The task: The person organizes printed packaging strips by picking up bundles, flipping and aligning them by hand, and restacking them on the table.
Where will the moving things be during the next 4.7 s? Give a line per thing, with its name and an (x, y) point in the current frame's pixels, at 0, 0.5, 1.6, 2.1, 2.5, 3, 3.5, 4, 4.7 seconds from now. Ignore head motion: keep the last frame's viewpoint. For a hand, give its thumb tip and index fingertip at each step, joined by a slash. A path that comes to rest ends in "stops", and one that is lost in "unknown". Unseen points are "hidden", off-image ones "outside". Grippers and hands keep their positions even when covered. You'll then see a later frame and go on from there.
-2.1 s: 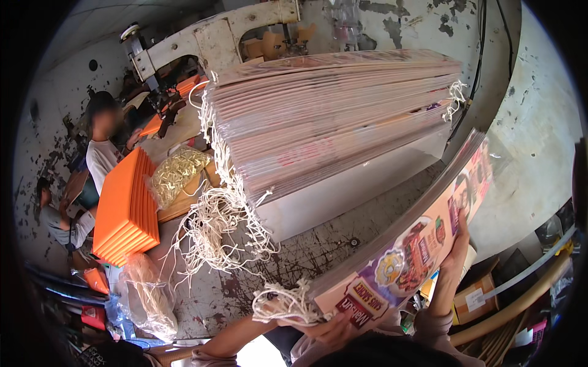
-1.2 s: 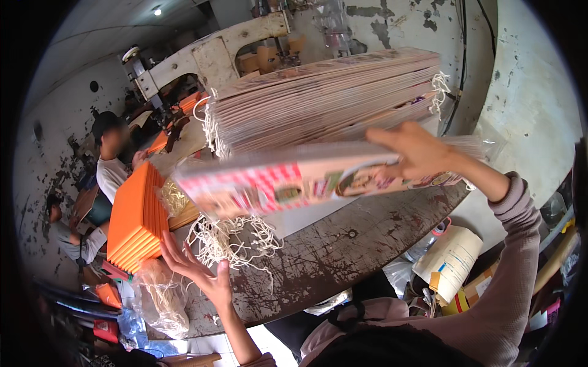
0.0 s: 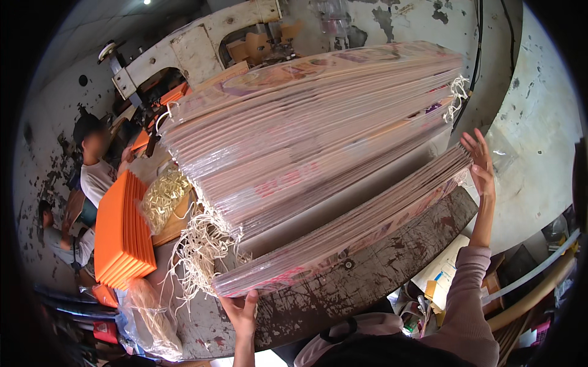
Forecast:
bundle of printed packaging strips: (358, 233) (357, 239) (339, 20) (337, 41) (340, 45) (346, 46) (348, 40) stops
left hand: (254, 293)/(226, 276) (261, 297)/(227, 277) (134, 129)/(135, 133) (158, 111)/(157, 139) (164, 109)/(158, 136) (126, 111)/(143, 143) (118, 130)/(159, 138) (123, 121)/(160, 123) (118, 155)/(151, 144)
right hand: (473, 170)/(472, 132) (460, 185)/(455, 157) (450, 11)/(442, 19) (432, 22)/(434, 38) (434, 28)/(437, 46) (447, 27)/(444, 42) (472, 82)/(464, 83) (472, 79)/(465, 78) (437, 113)/(434, 91)

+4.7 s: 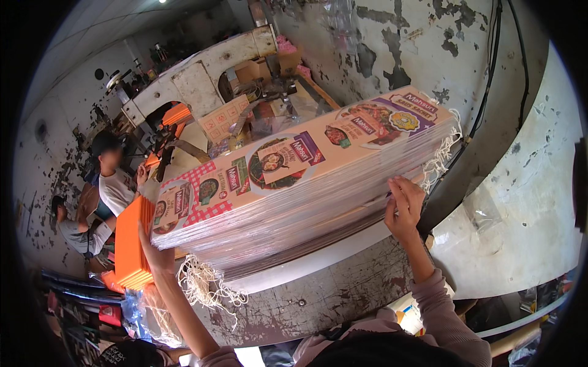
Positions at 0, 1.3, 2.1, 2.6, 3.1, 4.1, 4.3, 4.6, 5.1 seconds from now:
left hand: (138, 224)/(159, 210) (359, 221)/(361, 202) (373, 216)/(375, 195) (373, 212)/(374, 191) (373, 213)/(372, 202) (272, 264)/(273, 228) (233, 276)/(237, 233) (190, 275)/(210, 239) (177, 226)/(211, 224)
right hand: (397, 198)/(393, 182) (382, 198)/(386, 179) (403, 190)/(408, 167) (390, 203)/(395, 174) (412, 180)/(394, 170) (422, 152)/(395, 158) (422, 153)/(397, 156) (425, 157)/(402, 160) (448, 151)/(412, 155)

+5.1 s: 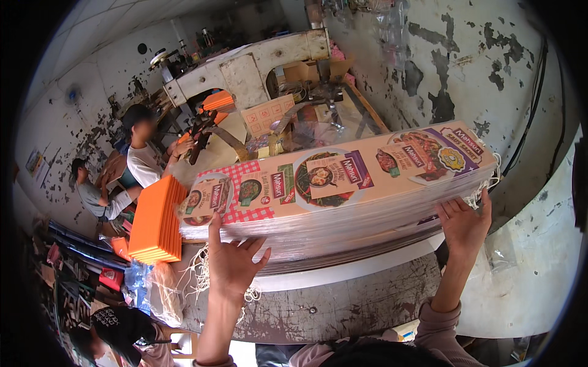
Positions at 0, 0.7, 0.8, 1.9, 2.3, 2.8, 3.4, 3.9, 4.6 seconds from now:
bundle of printed packaging strips: (333, 179) (340, 206) (342, 213) (344, 316) (345, 306) (350, 308) stops
left hand: (214, 217)/(246, 219) (221, 250)/(241, 234) (220, 258)/(238, 237) (258, 338)/(265, 324) (265, 327)/(273, 315) (228, 339)/(235, 334) (230, 260)/(230, 260) (365, 258)/(364, 243) (441, 205)/(456, 183)
right hand: (484, 192)/(451, 189) (460, 196)/(455, 189) (464, 205)/(458, 195) (427, 317)/(422, 290) (423, 306)/(418, 287) (443, 311)/(441, 314) (470, 229)/(464, 224) (445, 242)/(445, 221) (436, 243)/(441, 216)

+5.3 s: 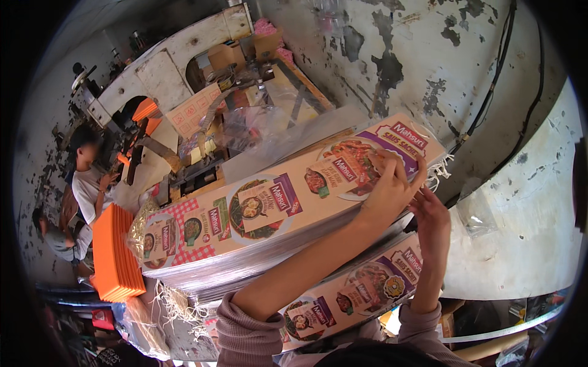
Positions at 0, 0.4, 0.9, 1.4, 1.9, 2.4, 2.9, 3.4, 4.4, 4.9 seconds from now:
bundle of printed packaging strips: (269, 206) (264, 208) (260, 211) (266, 211) (278, 232) (289, 257) (286, 258) (293, 262) (330, 311) (328, 309)
left hand: (402, 183)/(414, 154) (401, 182)/(407, 161) (413, 221)/(412, 192) (292, 265)/(293, 253) (171, 326)/(185, 295) (135, 305)/(157, 284) (159, 300)/(168, 288) (166, 289)/(173, 285) (233, 357)/(212, 343) (233, 358)/(219, 344)
right hand: (425, 203)/(422, 184) (432, 163)/(410, 164) (418, 158)/(410, 159) (423, 163)/(415, 166) (437, 193)/(422, 177) (450, 203)/(434, 189) (488, 174)/(450, 176) (446, 170)/(436, 174) (450, 275)/(442, 226) (448, 271)/(449, 227)

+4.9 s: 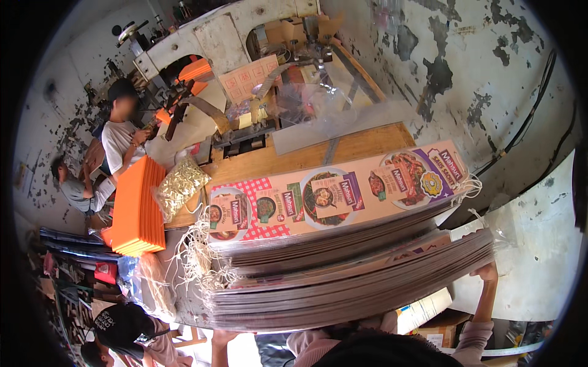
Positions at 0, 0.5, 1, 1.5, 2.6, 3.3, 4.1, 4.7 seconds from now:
bundle of printed packaging strips: (377, 257) (377, 257) (377, 257) (377, 257) (377, 257) (377, 257) (347, 294) (350, 304)
bundle of printed packaging strips: (358, 292) (315, 126) (315, 158) (314, 166) (310, 158) stops
left hand: (246, 330)/(236, 313) (154, 151)/(167, 154) (232, 167)/(235, 175) (234, 173)/(236, 183) (189, 217)/(205, 218) (214, 294)/(223, 290) (233, 299)/(246, 298) (247, 321)/(251, 310)
right hand: (473, 276)/(480, 234) (478, 95)/(468, 99) (402, 125)/(399, 128) (398, 135)/(403, 142) (479, 148)/(464, 157) (477, 222)/(474, 225) (451, 232)/(442, 238) (451, 251)/(446, 238)

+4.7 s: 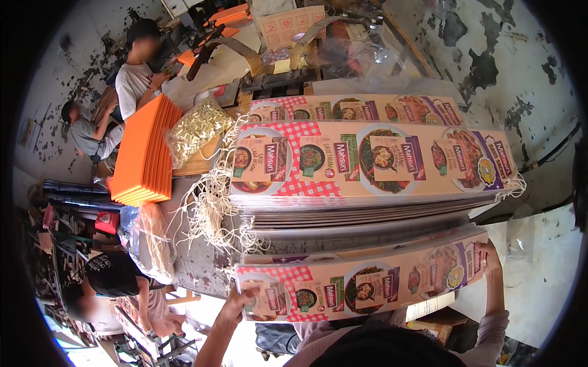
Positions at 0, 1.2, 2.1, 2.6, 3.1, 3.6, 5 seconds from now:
bundle of printed packaging strips: (372, 286) (371, 288) (371, 280) (379, 275) (380, 97) (359, 89) (358, 109)
left hand: (256, 293)/(260, 280) (245, 308)/(236, 282) (245, 298)/(242, 274) (238, 309)/(234, 281) (144, 120)/(167, 120) (235, 91)/(241, 101) (234, 101)/(251, 114)
right hand: (478, 247)/(473, 233) (496, 273)/(507, 238) (478, 260)/(486, 224) (494, 272)/(498, 235) (532, 115)/(518, 110) (465, 86)/(460, 93) (464, 92)/(454, 110)

